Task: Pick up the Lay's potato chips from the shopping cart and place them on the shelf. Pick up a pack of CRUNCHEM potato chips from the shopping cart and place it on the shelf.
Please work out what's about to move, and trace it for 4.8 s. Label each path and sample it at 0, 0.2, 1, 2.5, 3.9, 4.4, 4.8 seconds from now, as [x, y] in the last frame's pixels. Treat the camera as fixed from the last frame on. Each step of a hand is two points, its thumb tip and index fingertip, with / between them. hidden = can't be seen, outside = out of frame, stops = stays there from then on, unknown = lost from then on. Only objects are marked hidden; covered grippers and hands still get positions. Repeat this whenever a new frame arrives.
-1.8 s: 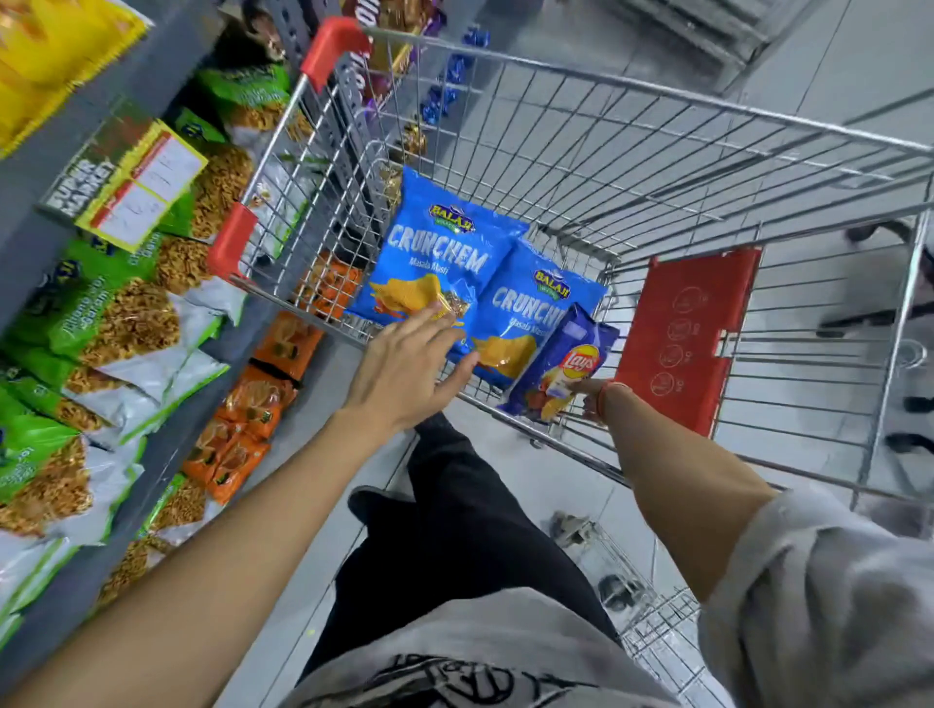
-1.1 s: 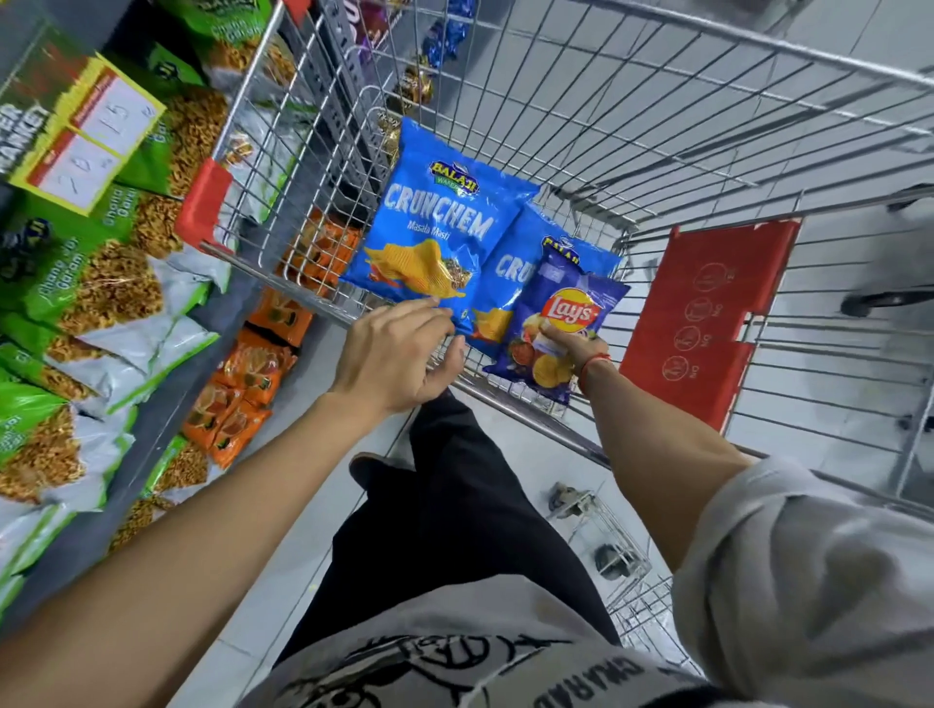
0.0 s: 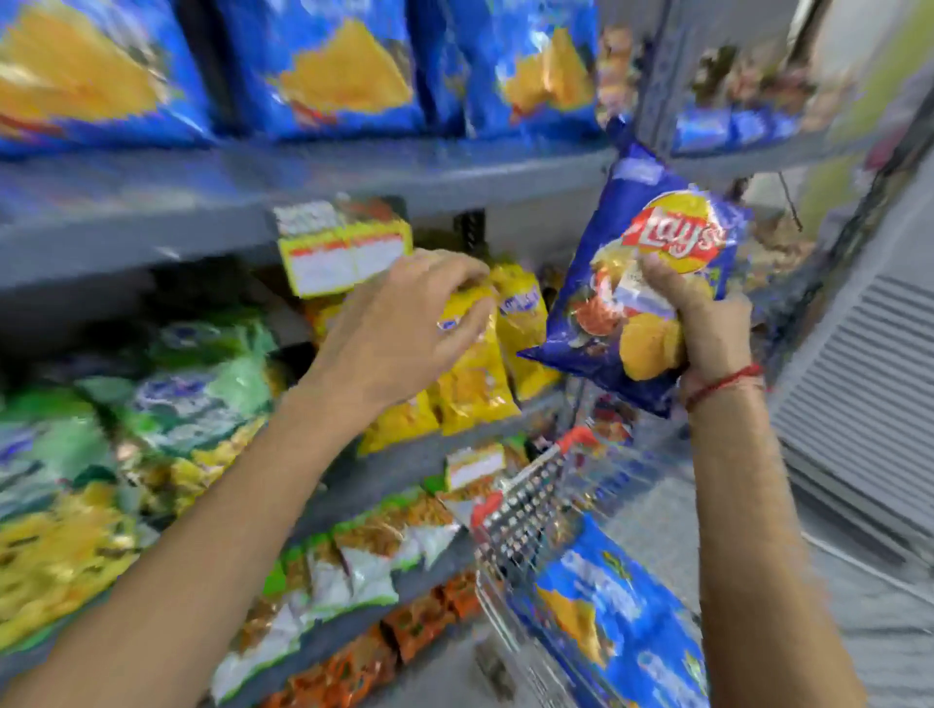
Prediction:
dark blue Lay's chips bag: [647, 277] [518, 106] outside hidden hidden hidden hidden
blue Balaji Crunchem chips bag: [595, 601] [595, 601] [595, 601] [595, 601] [600, 594] [665, 521] [707, 318]
left hand: [486, 302]/[478, 277] [247, 173]/[245, 146] outside [515, 433]/[507, 425] [581, 555]/[545, 573] [650, 499]/[631, 513] [661, 299]/[652, 305]
right hand: [637, 258]/[657, 260] [504, 82]/[522, 78] outside [607, 378]/[609, 406] [615, 595]/[634, 610] [672, 547]/[690, 544] [710, 345]/[734, 328]

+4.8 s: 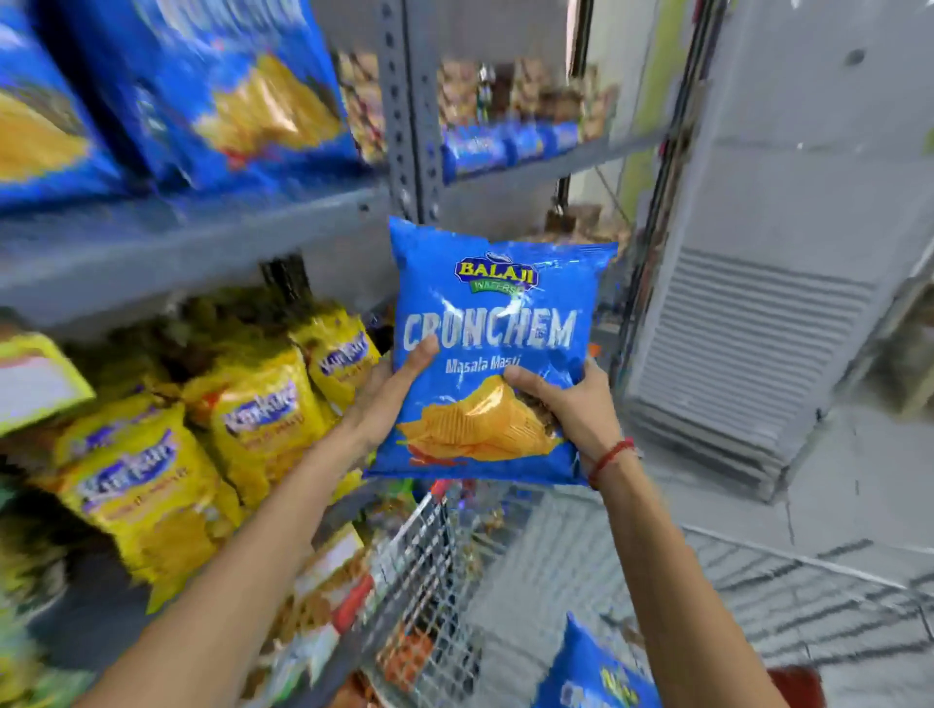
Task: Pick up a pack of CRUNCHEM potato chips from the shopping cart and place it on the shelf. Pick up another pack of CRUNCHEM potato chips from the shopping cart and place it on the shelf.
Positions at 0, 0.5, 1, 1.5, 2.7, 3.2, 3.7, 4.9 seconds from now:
blue Balaji Crunchem chips bag: [489, 355] outside outside outside hidden hidden hidden outside
blue Balaji Crunchem chips bag: [595, 677] hidden hidden hidden outside outside [578, 685] [382, 394]
left hand: [439, 343]/[447, 343] outside outside outside [538, 669]/[514, 656] outside [559, 693]/[541, 683] [264, 489]/[293, 382]
right hand: [505, 378]/[530, 352] outside outside outside/[98, 63] outside outside [604, 691]/outside [426, 406]/[435, 398]

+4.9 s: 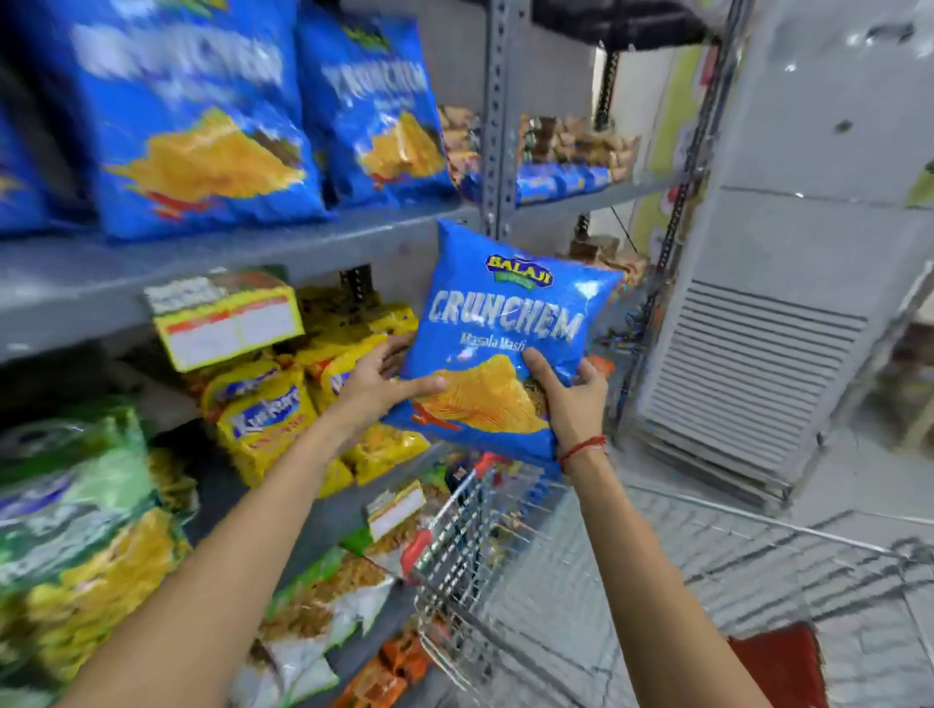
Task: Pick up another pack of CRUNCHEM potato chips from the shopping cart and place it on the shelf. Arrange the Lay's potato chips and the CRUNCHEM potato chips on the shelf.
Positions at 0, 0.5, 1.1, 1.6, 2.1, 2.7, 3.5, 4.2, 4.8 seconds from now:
blue Balaji Crunchem chips bag: [501, 345] [297, 71] outside outside outside outside stops
left hand: [445, 386]/[426, 339] [247, 196]/[222, 129] outside outside outside outside outside outside outside
right hand: [524, 359]/[534, 351] [368, 126]/[379, 105] outside outside/[9, 71] outside/[5, 98] outside outside outside outside

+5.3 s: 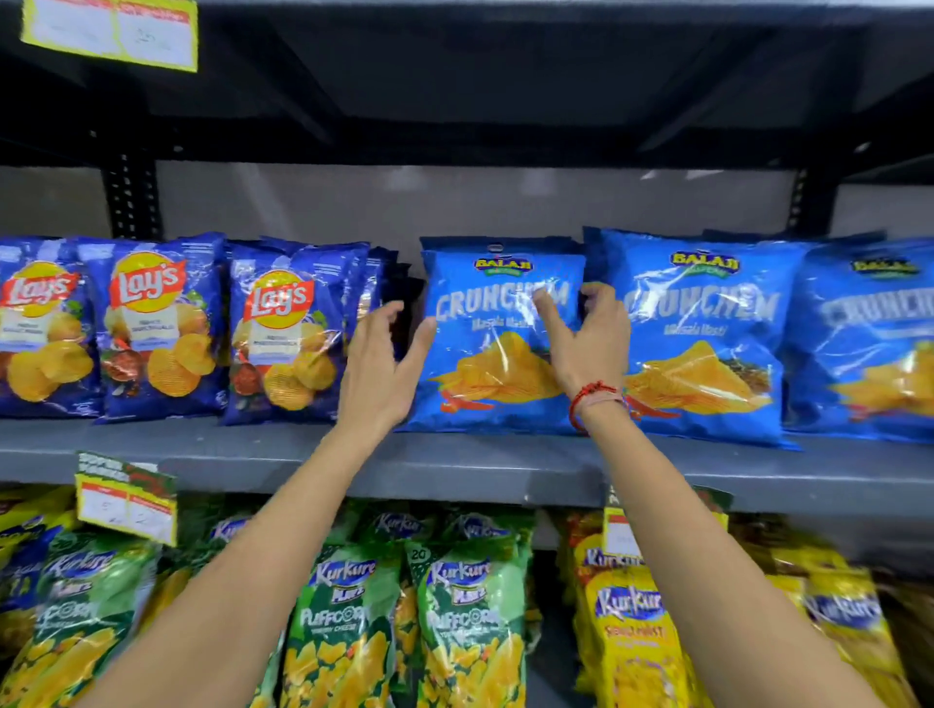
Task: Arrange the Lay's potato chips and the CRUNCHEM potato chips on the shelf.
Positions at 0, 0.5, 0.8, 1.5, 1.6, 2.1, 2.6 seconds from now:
blue Balaji Crunchem chips bag: [496, 340] [497, 335] [490, 320] [503, 327] stops
left hand: [430, 321]/[403, 304] [444, 301]/[439, 312] [431, 293]/[440, 305] [499, 274]/[472, 255] [583, 279]/[557, 253] [658, 323]/[604, 324] [649, 313]/[608, 324]
right hand: [539, 292]/[577, 292] [543, 292]/[549, 324] [538, 277]/[538, 315] [620, 263]/[645, 256] [685, 262]/[706, 260] [757, 337]/[804, 330] [737, 323]/[775, 308]

